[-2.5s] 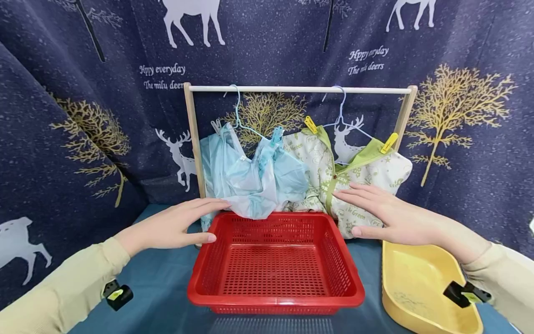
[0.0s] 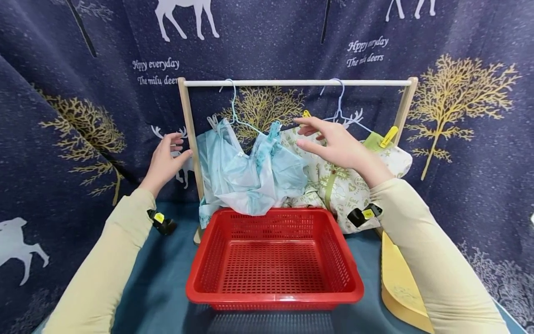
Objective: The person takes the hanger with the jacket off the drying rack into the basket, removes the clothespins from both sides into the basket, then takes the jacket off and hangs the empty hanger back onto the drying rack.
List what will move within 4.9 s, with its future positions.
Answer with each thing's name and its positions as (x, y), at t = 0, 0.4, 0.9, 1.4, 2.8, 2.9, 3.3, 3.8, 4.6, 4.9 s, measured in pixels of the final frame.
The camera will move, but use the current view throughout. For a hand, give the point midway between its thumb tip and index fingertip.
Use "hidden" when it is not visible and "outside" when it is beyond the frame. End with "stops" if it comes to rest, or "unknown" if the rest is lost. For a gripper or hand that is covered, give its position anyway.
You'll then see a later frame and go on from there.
light blue jacket: (248, 177) (248, 177) (248, 177) (248, 177) (246, 176) (246, 176) (245, 177) (246, 173) (256, 171) (261, 176)
light teal hanger: (234, 120) (234, 120) (234, 120) (234, 120) (234, 120) (234, 119) (234, 120) (236, 113) (251, 108) (258, 113)
turquoise clothespin: (275, 130) (275, 130) (275, 130) (275, 130) (275, 130) (275, 130) (275, 130) (276, 117) (296, 114) (306, 119)
gray clothespin: (213, 122) (213, 122) (213, 122) (213, 122) (213, 122) (213, 122) (213, 122) (215, 119) (227, 114) (232, 117)
right hand: (294, 130) (289, 126) (288, 130) (282, 140) (283, 147) (284, 146) (280, 145) (287, 128) (309, 126) (320, 133)

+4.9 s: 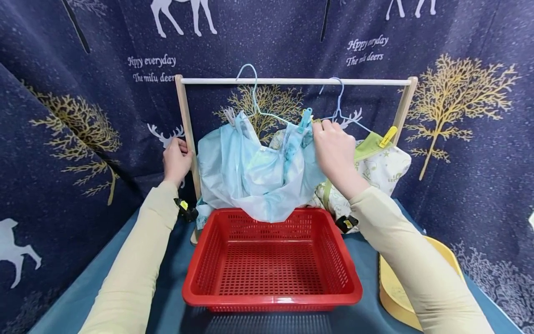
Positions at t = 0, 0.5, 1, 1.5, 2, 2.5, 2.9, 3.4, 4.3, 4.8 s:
light blue jacket: (259, 176) (266, 191) (275, 200) (282, 207) (284, 210) (277, 219) (273, 227) (268, 234) (263, 235) (264, 236)
light teal hanger: (257, 112) (261, 132) (259, 151) (278, 158) (282, 163) (290, 196) (292, 205) (279, 214) (268, 204) (269, 205)
turquoise clothespin: (305, 119) (313, 140) (315, 149) (334, 155) (340, 163) (345, 171) (354, 175) (343, 195) (324, 217) (324, 219)
gray clothespin: (230, 116) (232, 137) (233, 163) (241, 174) (248, 187) (246, 218) (246, 236) (233, 245) (227, 212) (230, 212)
right hand: (319, 133) (330, 155) (333, 162) (351, 166) (355, 172) (353, 173) (361, 176) (353, 203) (334, 238) (334, 242)

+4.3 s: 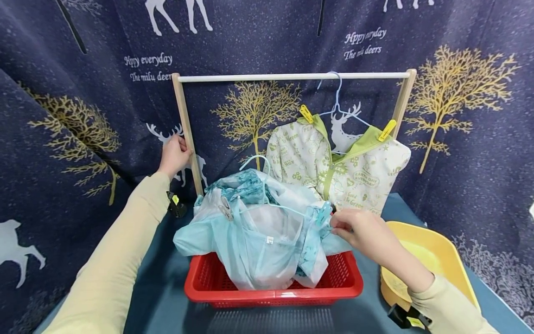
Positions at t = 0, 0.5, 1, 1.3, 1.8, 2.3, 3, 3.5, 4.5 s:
left hand: (185, 147) (185, 148) (185, 149) (185, 149) (179, 156) (182, 164) (194, 187) (199, 206) (199, 229)

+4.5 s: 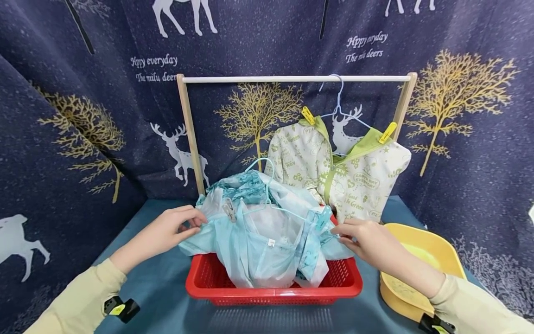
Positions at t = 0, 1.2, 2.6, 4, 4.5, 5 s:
turquoise clothespin: (325, 216) (325, 216) (325, 216) (324, 215) (327, 212) (333, 207)
right hand: (334, 239) (336, 241) (329, 219) (330, 212) (335, 208) (343, 202)

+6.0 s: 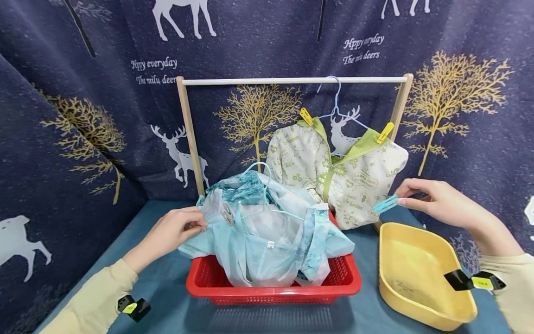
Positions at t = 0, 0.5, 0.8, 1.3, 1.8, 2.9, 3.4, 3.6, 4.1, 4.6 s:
turquoise clothespin: (386, 204) (412, 205) (416, 206) (418, 208) (418, 210) (389, 262) (389, 262) (389, 262) (389, 262) hidden
right hand: (399, 202) (423, 204) (428, 205) (430, 206) (430, 207) (414, 190) (388, 182) (374, 179) (343, 172) (301, 189)

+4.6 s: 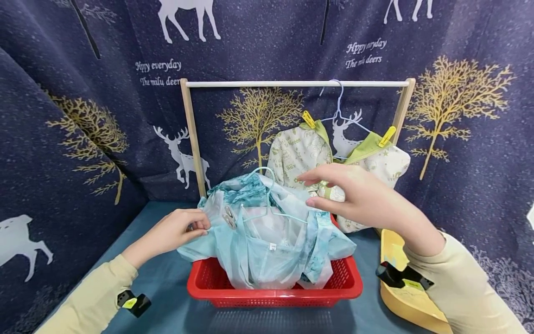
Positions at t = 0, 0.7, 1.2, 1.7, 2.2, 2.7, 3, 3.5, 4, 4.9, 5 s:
gray clothespin: (229, 218) (229, 218) (229, 218) (229, 218) (226, 215) (225, 215) hidden hidden hidden (243, 212) (252, 212)
right hand: (304, 191) (252, 219) (234, 216) (223, 220) (225, 222) (222, 221) (220, 223) (221, 223) (220, 218) (240, 214) (248, 213)

